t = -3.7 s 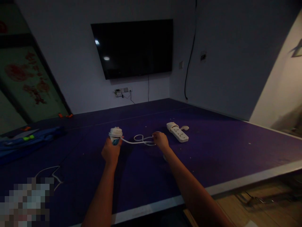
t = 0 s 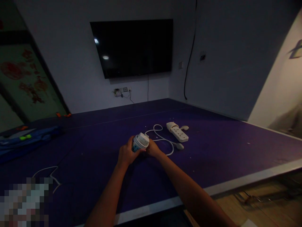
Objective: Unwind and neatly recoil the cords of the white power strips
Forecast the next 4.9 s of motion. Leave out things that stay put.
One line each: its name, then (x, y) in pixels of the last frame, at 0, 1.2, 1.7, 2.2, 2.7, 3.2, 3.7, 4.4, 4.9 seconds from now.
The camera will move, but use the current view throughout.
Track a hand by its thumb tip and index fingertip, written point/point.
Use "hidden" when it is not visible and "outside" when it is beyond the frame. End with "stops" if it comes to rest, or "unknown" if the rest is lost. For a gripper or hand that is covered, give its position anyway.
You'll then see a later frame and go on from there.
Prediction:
white power strip with blue sockets and cord: (137, 146) (127, 149) (127, 148) (128, 147) (129, 147) (130, 147) (130, 142) (129, 142) (134, 142)
left hand: (144, 149)/(135, 137) (129, 136)/(127, 136) (130, 137)/(127, 136) (124, 136)/(126, 134) (124, 136)/(125, 133) (128, 137)/(129, 140) (131, 138)/(126, 137) (133, 143)/(126, 139) (137, 144)/(132, 137)

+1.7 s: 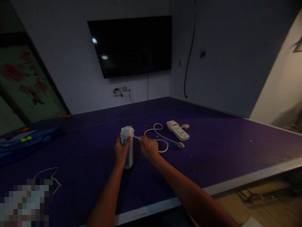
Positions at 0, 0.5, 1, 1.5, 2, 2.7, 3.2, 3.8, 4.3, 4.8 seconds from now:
white power strip with blue sockets and cord: (127, 148) (128, 147) (129, 147) (130, 146) (130, 141) (129, 142) (134, 141) (133, 144) (131, 143) (129, 142)
left hand: (130, 137)/(127, 135) (123, 136)/(126, 133) (124, 136)/(124, 132) (127, 136)/(129, 139) (131, 138)/(126, 137) (132, 142)/(126, 139) (137, 144)/(132, 137) (128, 138)/(134, 141) (127, 137)/(130, 142) (128, 138)/(129, 141)
right hand: (139, 140)/(138, 138) (140, 140)/(139, 138) (140, 140)/(139, 138) (141, 139)/(140, 138) (139, 141)/(137, 141) (133, 142)/(132, 144) (135, 139)/(136, 141) (135, 142)/(134, 143) (134, 139)/(134, 144) (134, 140)/(135, 147)

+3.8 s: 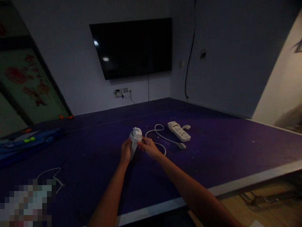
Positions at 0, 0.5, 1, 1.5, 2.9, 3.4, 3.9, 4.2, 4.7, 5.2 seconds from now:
white power strip with blue sockets and cord: (134, 144) (132, 144) (130, 143) (122, 144) (129, 146) (131, 149) (132, 149) (135, 151) (141, 152) (142, 151)
left hand: (130, 138)/(135, 142) (129, 138)/(132, 143) (129, 139)/(130, 142) (125, 139)/(120, 142) (135, 145)/(132, 141) (136, 154)/(134, 142) (140, 157)/(135, 144) (144, 160)/(140, 145) (149, 163)/(146, 147) (150, 162)/(147, 144)
right hand: (136, 143)/(135, 144) (135, 140)/(136, 145) (135, 141)/(137, 148) (134, 150)/(138, 152) (139, 142)/(142, 141) (137, 144)/(141, 143) (137, 147)/(140, 143) (140, 147)/(144, 142) (147, 143)/(148, 144) (146, 141)/(149, 143)

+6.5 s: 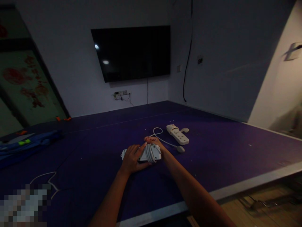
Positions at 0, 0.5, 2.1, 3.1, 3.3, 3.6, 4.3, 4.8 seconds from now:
white power strip with blue sockets and cord: (142, 153) (135, 145) (130, 148) (130, 145) (130, 144) (132, 144) (136, 150) (135, 150)
left hand: (149, 163)/(145, 144) (139, 148)/(132, 137) (127, 141)/(132, 142) (135, 144)/(124, 135) (135, 144)/(125, 136) (137, 145)/(128, 135) (132, 141)/(136, 146) (130, 141)/(134, 148)
right hand: (146, 141)/(147, 142) (138, 144)/(138, 146) (135, 147)/(133, 143) (136, 144)/(134, 149) (136, 143)/(135, 149) (138, 142)/(138, 147) (142, 139)/(145, 145) (140, 139)/(142, 147)

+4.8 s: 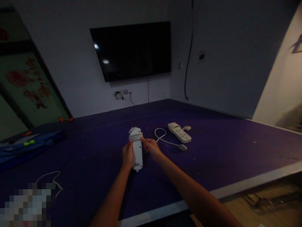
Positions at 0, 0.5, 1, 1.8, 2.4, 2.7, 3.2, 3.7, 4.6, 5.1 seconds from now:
white power strip with blue sockets and cord: (136, 149) (132, 148) (130, 147) (131, 145) (137, 142) (139, 141) (137, 146) (131, 144) (130, 141) (134, 142)
left hand: (132, 140)/(135, 147) (127, 139)/(128, 149) (125, 139)/(126, 148) (131, 142)/(131, 144) (138, 146)/(136, 139) (141, 146)/(139, 139) (132, 141)/(138, 144) unknown
right hand: (142, 138)/(144, 145) (143, 140)/(141, 144) (143, 137)/(141, 139) (135, 148)/(134, 148) (137, 144)/(138, 143) (140, 140)/(141, 144) (136, 143)/(137, 144) (136, 145)/(139, 148) (137, 147)/(133, 146) (138, 141)/(138, 149)

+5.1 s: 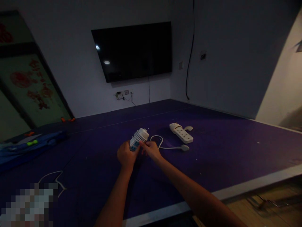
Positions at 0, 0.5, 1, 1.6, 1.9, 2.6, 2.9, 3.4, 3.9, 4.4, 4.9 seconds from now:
white power strip with blue sockets and cord: (136, 142) (139, 140) (140, 139) (138, 139) (130, 139) (136, 139) (139, 138) (141, 139) (142, 139) (139, 145) (139, 146)
left hand: (139, 144)/(130, 142) (140, 145)/(134, 136) (140, 145)/(136, 133) (138, 144)/(132, 133) (131, 141)/(124, 134) (136, 145)/(132, 135) (138, 146)/(134, 135) (138, 148)/(141, 140) (139, 145)/(137, 137) (138, 141)/(139, 147) (137, 141)/(136, 152)
right hand: (139, 141)/(140, 149) (143, 138)/(143, 147) (142, 138)/(143, 147) (141, 139)/(140, 145) (141, 140)/(140, 147) (139, 147)/(143, 153) (142, 143)/(144, 149) (144, 137)/(146, 148) (147, 135)/(146, 145) (143, 139)/(143, 147) (143, 139)/(143, 149)

